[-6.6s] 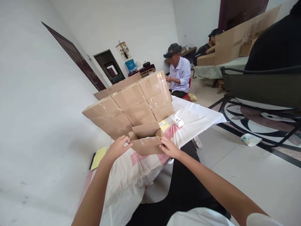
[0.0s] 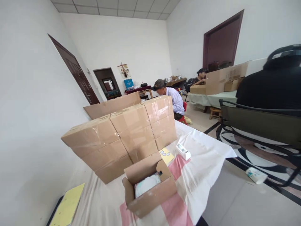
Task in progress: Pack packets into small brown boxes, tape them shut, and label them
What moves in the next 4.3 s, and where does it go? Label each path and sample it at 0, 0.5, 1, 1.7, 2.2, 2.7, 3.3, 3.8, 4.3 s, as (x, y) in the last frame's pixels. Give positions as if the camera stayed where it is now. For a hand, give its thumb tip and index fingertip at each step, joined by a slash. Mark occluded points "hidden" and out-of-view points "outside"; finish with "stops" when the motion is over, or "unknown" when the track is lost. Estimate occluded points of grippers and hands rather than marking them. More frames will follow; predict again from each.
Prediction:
small brown cardboard box: (150, 186) (150, 186) (150, 186) (150, 185) (151, 183) (144, 179) stops

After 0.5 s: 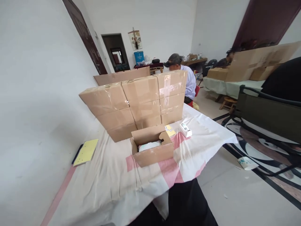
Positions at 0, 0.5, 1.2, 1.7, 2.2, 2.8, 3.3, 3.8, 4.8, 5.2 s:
small brown cardboard box: (152, 148) (152, 148) (153, 147) (153, 147) (148, 143) stops

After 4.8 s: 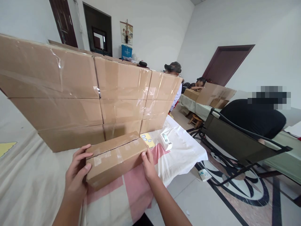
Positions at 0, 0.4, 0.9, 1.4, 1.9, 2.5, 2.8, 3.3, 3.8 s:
left hand: (92, 161)/(92, 156) (91, 161)/(92, 157) (91, 162)/(92, 156) (91, 162)/(92, 158) (91, 161)/(91, 159) (91, 161)/(92, 159) (98, 161)/(103, 158) (125, 166)/(127, 148) (124, 165)/(126, 146)
right hand: (143, 151)/(142, 141) (143, 152)/(142, 141) (143, 151)/(139, 145) (143, 152)/(140, 145) (145, 151)/(146, 140) (125, 158)/(121, 145) (124, 159)/(122, 146) (152, 157)/(151, 146) (167, 144)/(168, 137)

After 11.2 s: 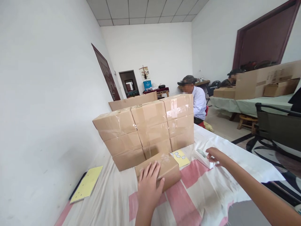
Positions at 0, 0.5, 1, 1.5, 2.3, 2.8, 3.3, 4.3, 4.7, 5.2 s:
small white pack with green print: (204, 158) (203, 158) (204, 158) (204, 157) (203, 158) (203, 158) (203, 158) (204, 167) stops
right hand: (204, 151)/(207, 152) (207, 156)/(207, 151) (208, 156)/(208, 153) (215, 157)/(211, 153) (216, 160)/(214, 153) (217, 159)/(215, 152) (219, 158)/(216, 152) (219, 159)/(213, 151) (218, 159)/(212, 153) (218, 160)/(213, 154)

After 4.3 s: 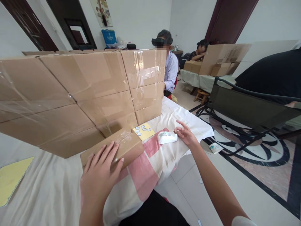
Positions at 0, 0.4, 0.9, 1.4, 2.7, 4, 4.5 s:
small white pack with green print: (167, 137) (168, 138) (168, 137) (167, 136) (167, 133) (168, 131) (166, 129)
right hand: (181, 129)/(177, 121) (180, 129)/(176, 124) (180, 129)/(177, 124) (182, 129)/(177, 123) (186, 126)/(181, 122) stops

